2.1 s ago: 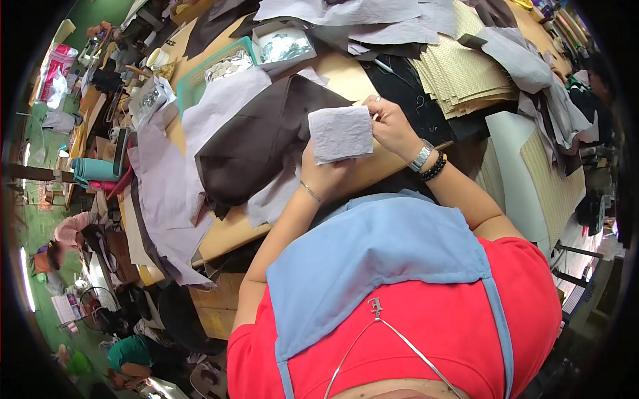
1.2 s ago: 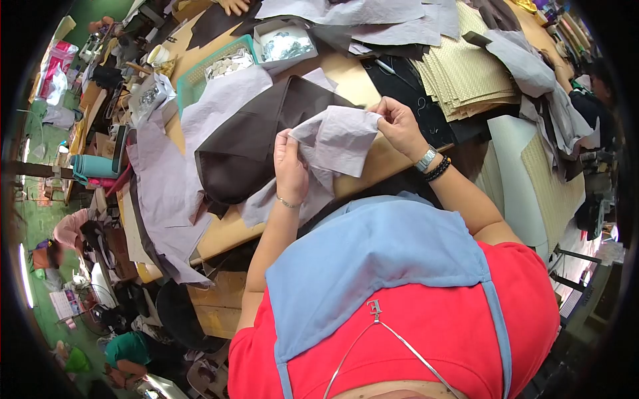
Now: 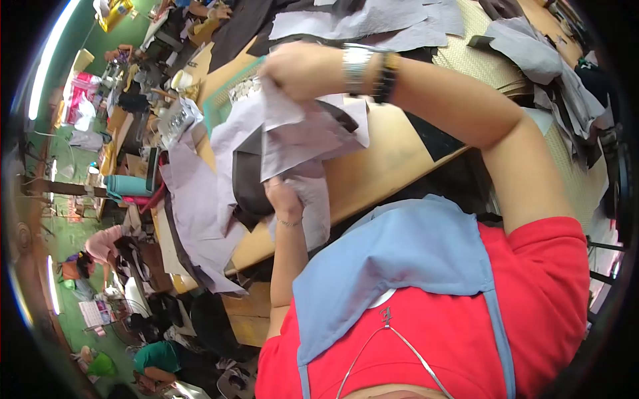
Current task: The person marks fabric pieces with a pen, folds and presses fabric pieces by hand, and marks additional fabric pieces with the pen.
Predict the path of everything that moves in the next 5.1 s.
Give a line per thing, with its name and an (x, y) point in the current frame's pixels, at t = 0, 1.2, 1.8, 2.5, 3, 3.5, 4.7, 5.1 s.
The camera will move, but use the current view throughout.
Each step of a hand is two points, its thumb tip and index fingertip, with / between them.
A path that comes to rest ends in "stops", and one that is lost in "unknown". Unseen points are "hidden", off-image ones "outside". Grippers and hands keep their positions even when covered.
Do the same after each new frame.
lavender and dark brown sewn fabric piece: (280, 150) (284, 181) (297, 183) (286, 193) (284, 200) stops
gray pen: (399, 73) (399, 73) (399, 73) (399, 73) (399, 73) (399, 73) (355, 114) (364, 136)
left hand: (279, 163)/(280, 148) (360, 153)/(341, 133) (304, 141)/(298, 141) (337, 165)/(322, 143) (341, 176)/(328, 158) (346, 178)/(330, 154) (356, 178)/(333, 146) (356, 178)/(333, 146)
right hand: (284, 89)/(277, 86) (357, 137)/(353, 138) (350, 144)/(358, 122) (369, 143)/(362, 134) (383, 135)/(388, 129) (414, 91)/(416, 91) (344, 138)/(342, 132) (347, 158)/(346, 152)

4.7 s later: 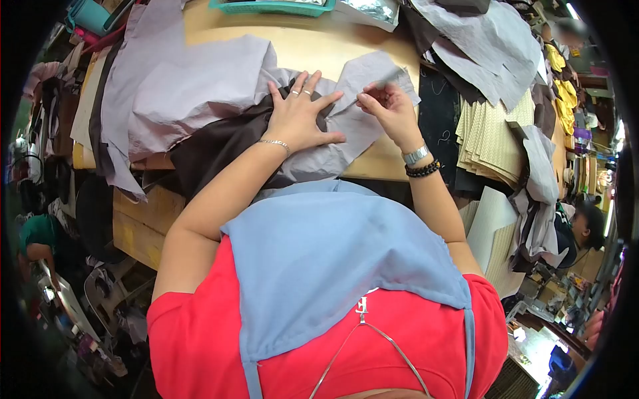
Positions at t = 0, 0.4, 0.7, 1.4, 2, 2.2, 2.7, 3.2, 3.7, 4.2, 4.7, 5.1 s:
gray pen: (380, 85) (374, 108) (374, 113) (389, 110) (381, 107) (379, 102) (382, 103) (377, 106) (370, 103) (372, 100) (383, 112) (382, 110)
right hand: (361, 98)/(361, 91) (349, 118)/(350, 112) (349, 117)/(350, 112) (364, 110)/(366, 105) (357, 111)/(360, 106) (356, 107)/(357, 105) (366, 111)/(365, 109) (353, 112)/(357, 106) (346, 114)/(348, 110) (358, 111)/(356, 110) stops

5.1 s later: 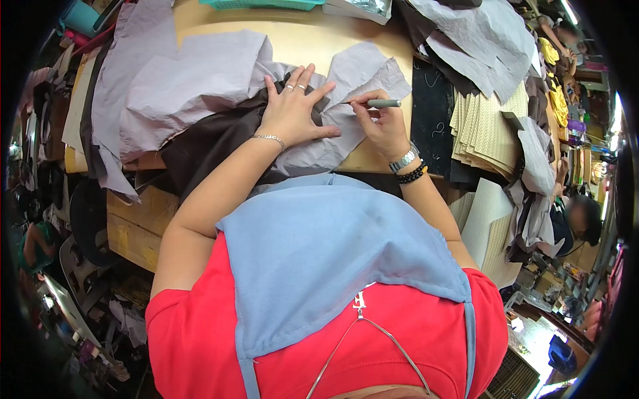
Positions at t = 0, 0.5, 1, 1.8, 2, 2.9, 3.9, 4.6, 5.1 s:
gray pen: (377, 103) (383, 100) (382, 99) (405, 74) (415, 69) (410, 80) (415, 66) (444, 59) (438, 88)
right hand: (354, 107)/(355, 102) (357, 104)/(359, 99) (359, 100)/(362, 96) (387, 72)/(391, 71) (396, 69)/(401, 68) (389, 78)/(392, 76) (398, 66)/(402, 64) (429, 61)/(432, 60) (410, 97)/(416, 88)

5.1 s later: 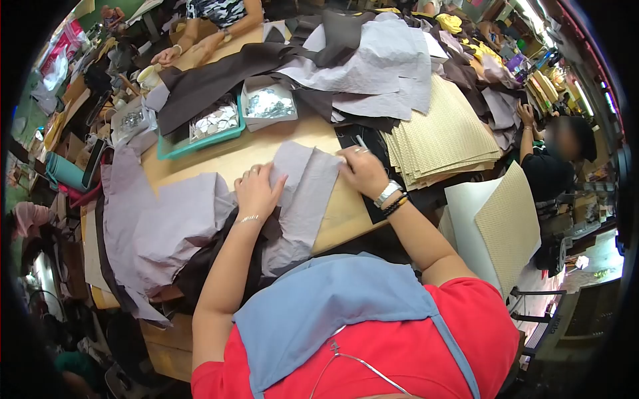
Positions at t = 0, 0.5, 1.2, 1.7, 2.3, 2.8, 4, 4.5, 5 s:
left hand: (285, 180)/(271, 172) (275, 167)/(277, 166) (282, 180)/(284, 162) (281, 180)/(293, 164) (280, 180)/(294, 164) (282, 180)/(293, 163) (285, 179)/(293, 164) (284, 178)/(291, 163) (299, 175)/(297, 156)
right hand: (341, 167)/(341, 156) (314, 178)/(317, 169) (307, 172)/(307, 163) (308, 172)/(300, 163) (307, 173)/(299, 163) (307, 173)/(299, 165) (304, 174)/(301, 162) (303, 172)/(305, 155) (304, 171)/(307, 151)

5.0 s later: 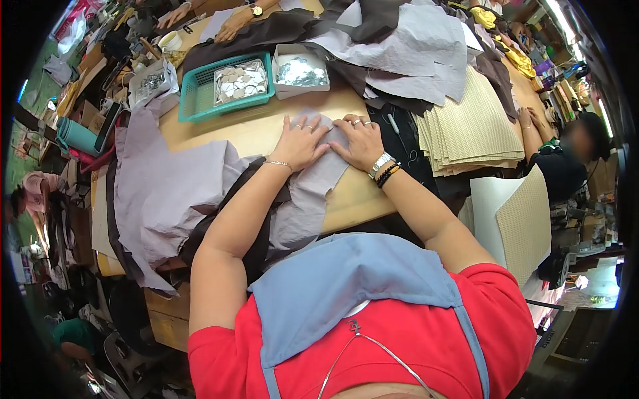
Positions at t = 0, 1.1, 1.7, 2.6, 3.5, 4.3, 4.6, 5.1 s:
left hand: (326, 147)/(326, 128) (321, 159)/(319, 142) (315, 173)/(310, 159) (312, 181)/(306, 164) (295, 200)/(290, 191) (292, 203)/(291, 195) (292, 203)/(292, 193) (292, 202)/(293, 190)
right hand: (331, 144)/(337, 124) (331, 147)/(329, 135) (332, 148)/(330, 131) (329, 165)/(314, 156) (318, 184)/(301, 178) (316, 192)/(299, 187) (325, 183)/(308, 169) (333, 147)/(330, 128)

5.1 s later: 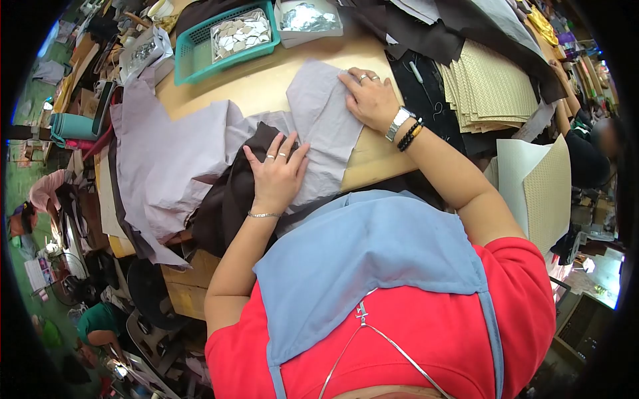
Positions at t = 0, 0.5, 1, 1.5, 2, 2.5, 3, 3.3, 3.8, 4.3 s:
lavender and dark brown sewn fabric piece: (242, 154) (242, 154) (242, 154) (242, 154) (242, 154) (242, 154) (258, 159) (370, 61) (552, 59) (563, 107)
left hand: (305, 160)/(306, 146) (302, 160)/(307, 140) (301, 160)/(307, 141) (302, 159)/(307, 140) (302, 159)/(307, 139) (304, 162)/(298, 137) (334, 163)/(320, 143) (335, 169)/(324, 143) (330, 165)/(324, 137) (326, 166)/(322, 146)
right hand: (350, 98)/(344, 76) (348, 114)/(332, 101) (343, 119)/(326, 109) (345, 124)/(318, 112) (330, 152)/(313, 135) (344, 96)/(348, 66) (313, 196)/(310, 155) (409, 38)/(409, 25) (570, 92)/(565, 96) (598, 173)/(595, 168)

